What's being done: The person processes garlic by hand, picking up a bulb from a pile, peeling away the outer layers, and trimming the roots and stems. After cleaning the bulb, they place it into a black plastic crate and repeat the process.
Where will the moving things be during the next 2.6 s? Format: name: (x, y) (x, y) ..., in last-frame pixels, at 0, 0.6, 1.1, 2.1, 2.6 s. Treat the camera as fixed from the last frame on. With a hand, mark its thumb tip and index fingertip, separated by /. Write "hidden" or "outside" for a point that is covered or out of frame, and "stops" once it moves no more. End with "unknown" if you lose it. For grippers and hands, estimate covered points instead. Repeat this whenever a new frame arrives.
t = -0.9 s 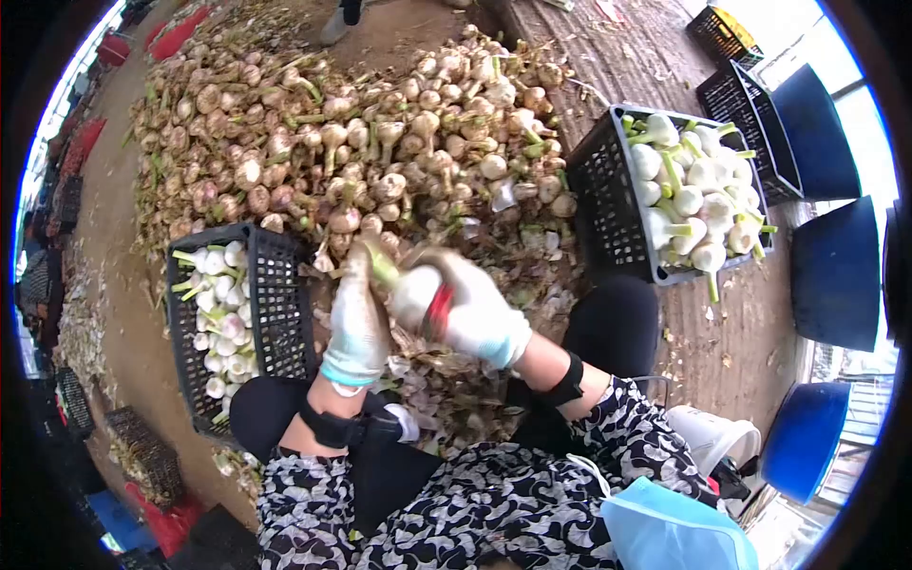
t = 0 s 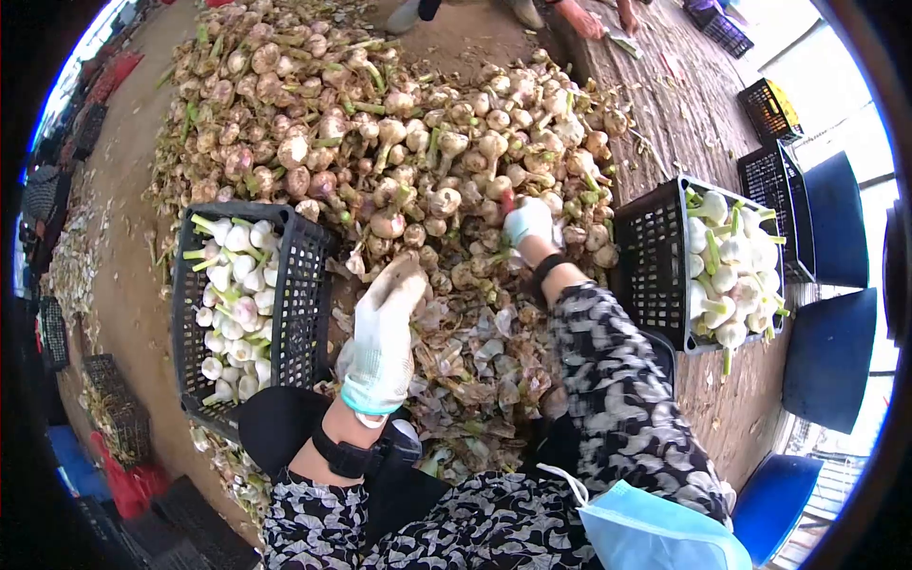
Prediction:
red-handled knife: (507, 202) (604, 286) (574, 305) (585, 310) (611, 263)
garlic bulb with green stem: hidden (480, 300) (507, 305) (501, 309) (493, 322)
left hand: (407, 274)/(415, 261) (492, 320)/(474, 272) (526, 337)/(500, 270) (509, 321)/(495, 274) (520, 346)/(494, 279)
right hand: (515, 208)/(517, 209) (556, 285)/(542, 266) (537, 297)/(533, 280) (553, 318)/(538, 294) (571, 282)/(560, 263)

